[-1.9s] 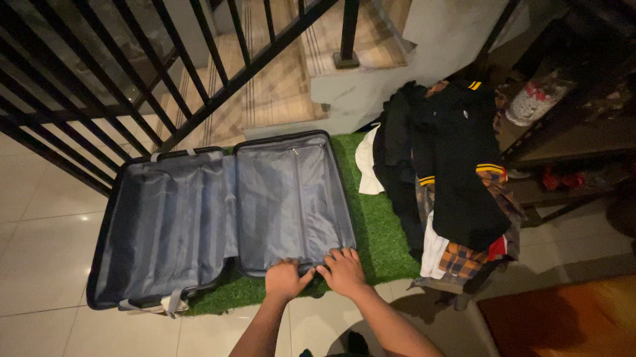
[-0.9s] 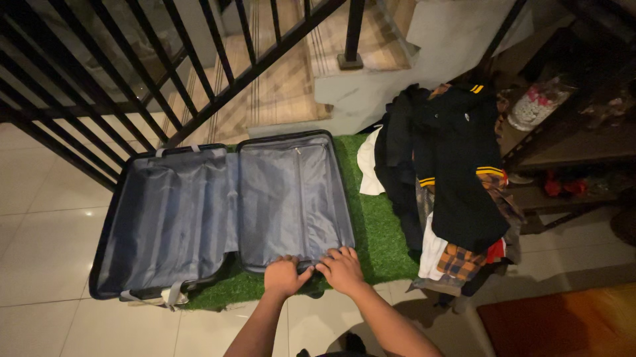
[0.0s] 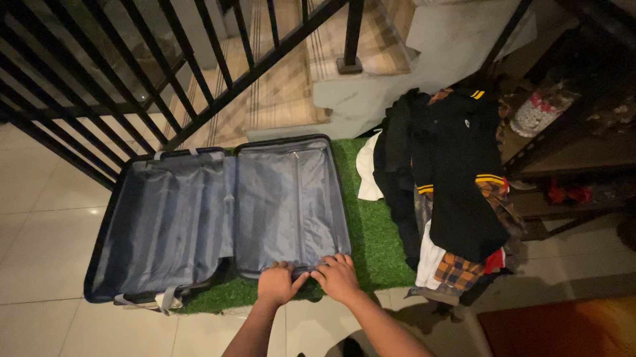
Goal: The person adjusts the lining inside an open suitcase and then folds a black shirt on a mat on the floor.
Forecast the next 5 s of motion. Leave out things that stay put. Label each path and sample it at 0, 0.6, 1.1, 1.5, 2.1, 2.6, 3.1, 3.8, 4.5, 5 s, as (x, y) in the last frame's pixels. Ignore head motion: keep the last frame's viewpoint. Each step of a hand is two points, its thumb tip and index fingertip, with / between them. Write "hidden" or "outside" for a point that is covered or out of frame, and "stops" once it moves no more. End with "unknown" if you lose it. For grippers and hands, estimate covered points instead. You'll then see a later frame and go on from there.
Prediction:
black suitcase with grey lining: (228, 218) (226, 218) (231, 222) (228, 218) (210, 214) (194, 217) (188, 215) (202, 223) (186, 203) (170, 189)
left hand: (307, 274)/(291, 273) (279, 256)/(277, 258) (279, 267)/(284, 256) (274, 259)/(277, 258) (276, 269)/(278, 267) (271, 271)/(277, 272) (269, 279)/(268, 277) (253, 255)/(255, 258) (125, 242)/(98, 230) (126, 236)/(124, 236)
right hand: (313, 274)/(318, 270) (331, 264)/(325, 257) (334, 280)/(320, 267) (325, 282)/(318, 270) (288, 260)/(296, 252) (288, 261)/(294, 252) (302, 226)/(310, 215) (323, 217)/(335, 209) (314, 190)/(318, 182) (275, 158)/(273, 149)

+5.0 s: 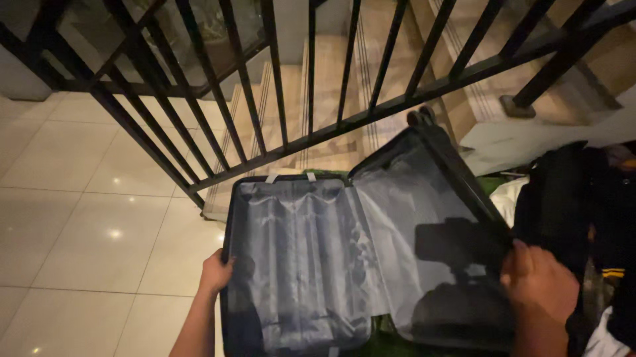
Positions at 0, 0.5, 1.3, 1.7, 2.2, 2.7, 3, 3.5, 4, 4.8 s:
black suitcase with grey lining: (363, 253) (339, 222) (296, 219) (299, 222) (296, 227) (304, 224) (304, 223) (302, 224) (304, 226) (307, 217)
left hand: (234, 258)/(229, 256) (232, 291)/(227, 292) (264, 333)/(254, 331) (257, 342)/(251, 355) (213, 255)/(199, 250) (229, 212)/(217, 208) (223, 215)/(216, 214) (222, 211)/(214, 213) (218, 186)/(214, 183) (222, 175)/(218, 171)
right hand: (514, 252)/(519, 244) (451, 175)/(447, 164) (335, 114)/(332, 110) (335, 116)/(329, 107) (329, 122)/(325, 102) (385, 177)/(403, 175) (390, 179)/(391, 176) (381, 177)/(384, 175) (383, 186)/(387, 184) (390, 175)/(395, 173)

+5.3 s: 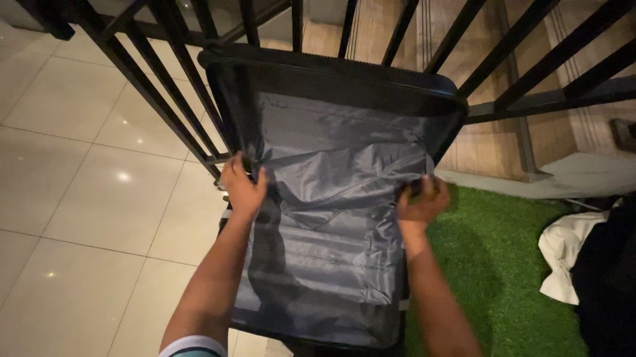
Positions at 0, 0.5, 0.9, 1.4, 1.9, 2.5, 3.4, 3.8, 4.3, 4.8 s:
black suitcase with grey lining: (328, 203) (329, 204) (327, 204) (328, 202) (321, 204) (317, 200) (308, 190) (303, 188) stops
left hand: (263, 170)/(240, 152) (278, 175)/(276, 172) (302, 172)/(291, 147) (284, 171)/(287, 166) (292, 169)/(282, 152) (280, 181)/(273, 167) (364, 353)/(359, 346) outside outside outside
right hand: (415, 188)/(436, 180) (386, 188)/(390, 172) (374, 184)/(381, 172) (353, 198)/(365, 178) (353, 191)/(365, 170) (353, 198)/(368, 179) (393, 299)/(408, 282) (414, 330)/(423, 306) outside outside

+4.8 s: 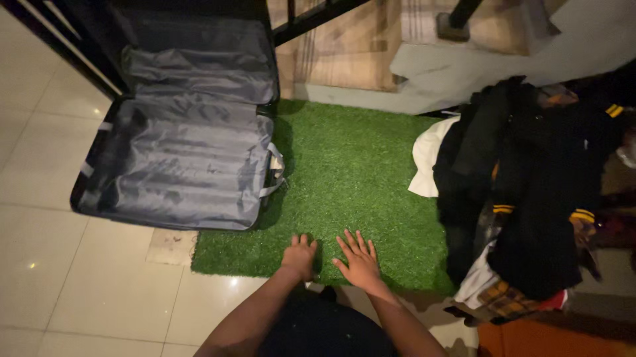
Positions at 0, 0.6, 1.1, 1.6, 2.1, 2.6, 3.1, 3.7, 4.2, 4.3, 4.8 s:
black polo shirt with yellow trim: (547, 193) (547, 193) (547, 193) (508, 189) (506, 194) (462, 228) (378, 251) (347, 186) (337, 191) (338, 194) (344, 195)
left hand: (313, 279)/(312, 245) (313, 277)/(317, 243) (343, 263)/(326, 245) (417, 266)/(394, 238) (434, 254)/(410, 238) (495, 207)/(492, 210) (428, 225)/(422, 219) (326, 168)/(317, 162) (325, 225)/(314, 218) (330, 229)/(321, 226) (324, 219)/(328, 219)
right hand: (334, 260)/(340, 236) (337, 260)/(342, 237) (376, 267)/(373, 250) (535, 183)/(565, 160) (587, 209)/(582, 193) (540, 243)/(530, 242) (424, 256)/(420, 241) (426, 161)/(426, 156) (362, 246)/(368, 233) (357, 250)/(362, 239) (357, 230)/(357, 227)

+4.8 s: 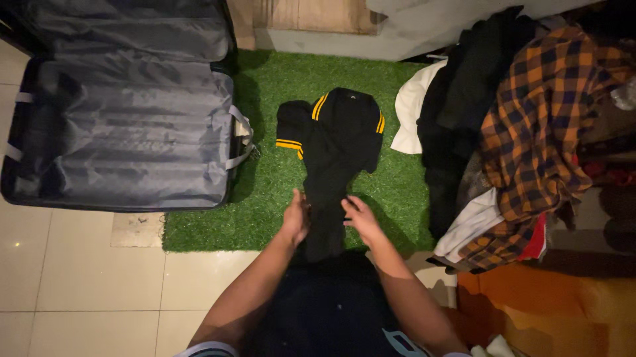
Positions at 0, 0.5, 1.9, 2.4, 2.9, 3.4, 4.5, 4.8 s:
black polo shirt with yellow trim: (330, 159) (331, 173) (337, 208) (335, 208) (342, 200) (345, 201) (339, 200) (334, 192)
left hand: (309, 197)/(314, 195) (305, 192)/(309, 198) (277, 260)/(278, 255) (271, 264)/(256, 260) (293, 180)/(292, 163) (298, 166)/(299, 145) (287, 133)/(281, 130) (273, 125)/(265, 126)
right hand: (345, 204)/(345, 200) (366, 204)/(369, 196) (399, 261)/(397, 255) (412, 236)/(419, 234) (386, 173)/(390, 153) (397, 164)/(404, 156) (384, 161)/(387, 154) (395, 128)/(401, 125)

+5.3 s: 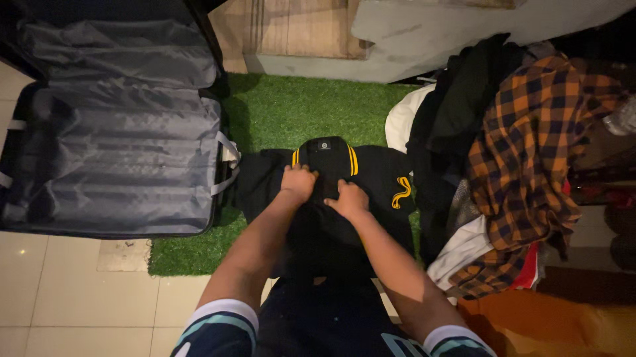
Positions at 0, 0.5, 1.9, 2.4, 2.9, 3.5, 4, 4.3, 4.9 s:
left hand: (312, 178)/(316, 175) (327, 198)/(321, 193) (323, 197)/(326, 194) (323, 191)/(326, 190) (323, 194)/(324, 192) (319, 194)/(321, 193) (321, 200)/(322, 196) (322, 198)/(324, 196) (325, 195)/(325, 194)
right hand: (325, 200)/(339, 189) (335, 200)/(348, 193) (335, 191)/(335, 186) (337, 191)/(336, 186) (346, 183)/(344, 182) (357, 182)/(354, 181) (327, 203)/(332, 196) (331, 201)/(333, 194) (332, 199)/(332, 196)

